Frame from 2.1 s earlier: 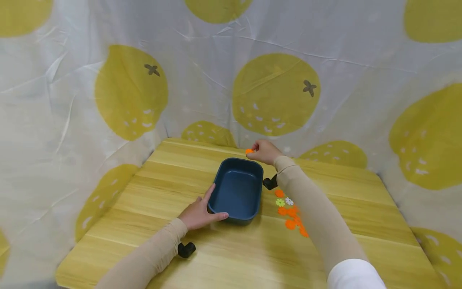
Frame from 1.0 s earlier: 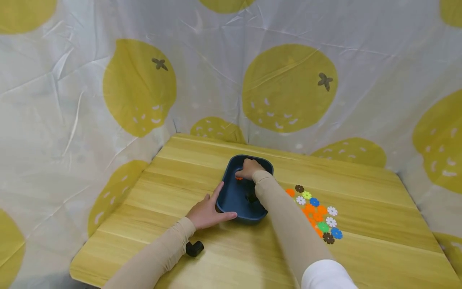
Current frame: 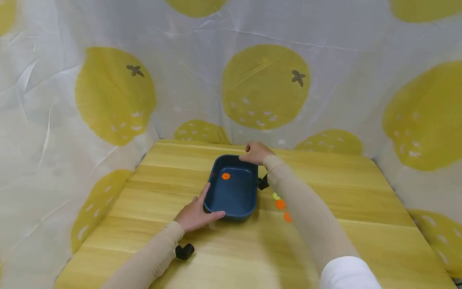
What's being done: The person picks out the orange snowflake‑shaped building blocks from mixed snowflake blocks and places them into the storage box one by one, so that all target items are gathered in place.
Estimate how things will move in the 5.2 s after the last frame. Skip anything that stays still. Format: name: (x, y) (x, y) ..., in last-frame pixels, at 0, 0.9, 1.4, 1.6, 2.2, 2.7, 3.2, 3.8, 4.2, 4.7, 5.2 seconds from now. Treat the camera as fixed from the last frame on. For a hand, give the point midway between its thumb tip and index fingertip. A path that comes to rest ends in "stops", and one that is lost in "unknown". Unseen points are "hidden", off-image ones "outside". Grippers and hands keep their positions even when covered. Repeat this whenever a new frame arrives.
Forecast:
orange snowflake block: hidden (308, 198) (308, 197) (309, 197) (309, 195) (300, 173) (273, 160) (239, 161) (233, 167) (237, 173) (237, 175)

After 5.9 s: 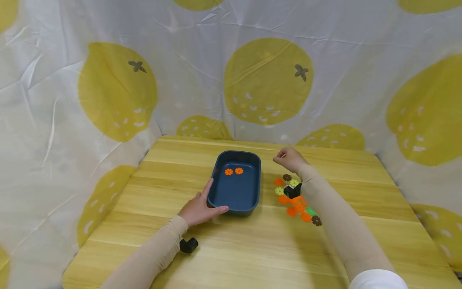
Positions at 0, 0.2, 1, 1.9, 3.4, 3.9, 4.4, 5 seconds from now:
orange snowflake block: (279, 182) (279, 182) (278, 182) (279, 182) (228, 163) (226, 178) stops
right hand: (271, 161) (277, 173) (276, 185) (276, 181) (226, 161) (225, 168) (230, 164) (279, 172)

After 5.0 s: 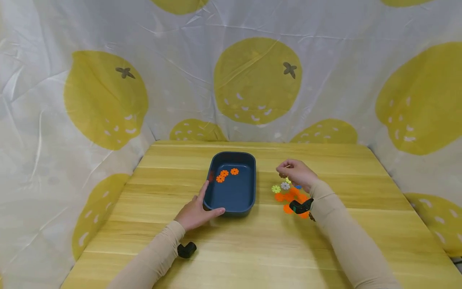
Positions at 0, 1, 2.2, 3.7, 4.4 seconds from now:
orange snowflake block: (302, 197) (302, 198) (301, 191) (225, 175) (228, 185)
right hand: (272, 171) (298, 198) (298, 189) (221, 172) (222, 170)

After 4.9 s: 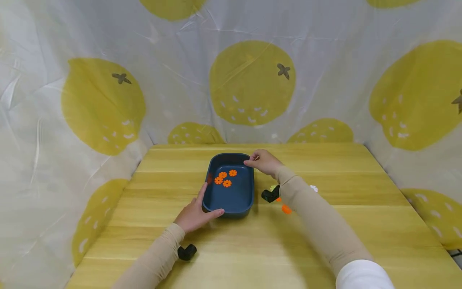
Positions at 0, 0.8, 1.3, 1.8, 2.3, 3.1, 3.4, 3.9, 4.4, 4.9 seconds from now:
orange snowflake block: hidden (294, 201) (294, 201) (294, 203) (293, 201) (266, 160) (247, 155) (234, 162) (231, 177) (231, 177)

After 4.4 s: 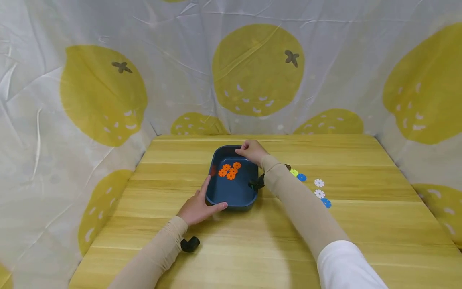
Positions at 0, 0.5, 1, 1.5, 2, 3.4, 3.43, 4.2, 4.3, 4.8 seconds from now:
orange snowflake block: (297, 184) (297, 184) (297, 184) (297, 184) (297, 184) (253, 142) (251, 143) (230, 167) stops
right hand: (234, 152) (252, 156) (287, 177) (296, 185) (295, 185) (251, 142) (248, 142) (232, 151) (233, 151) (254, 152)

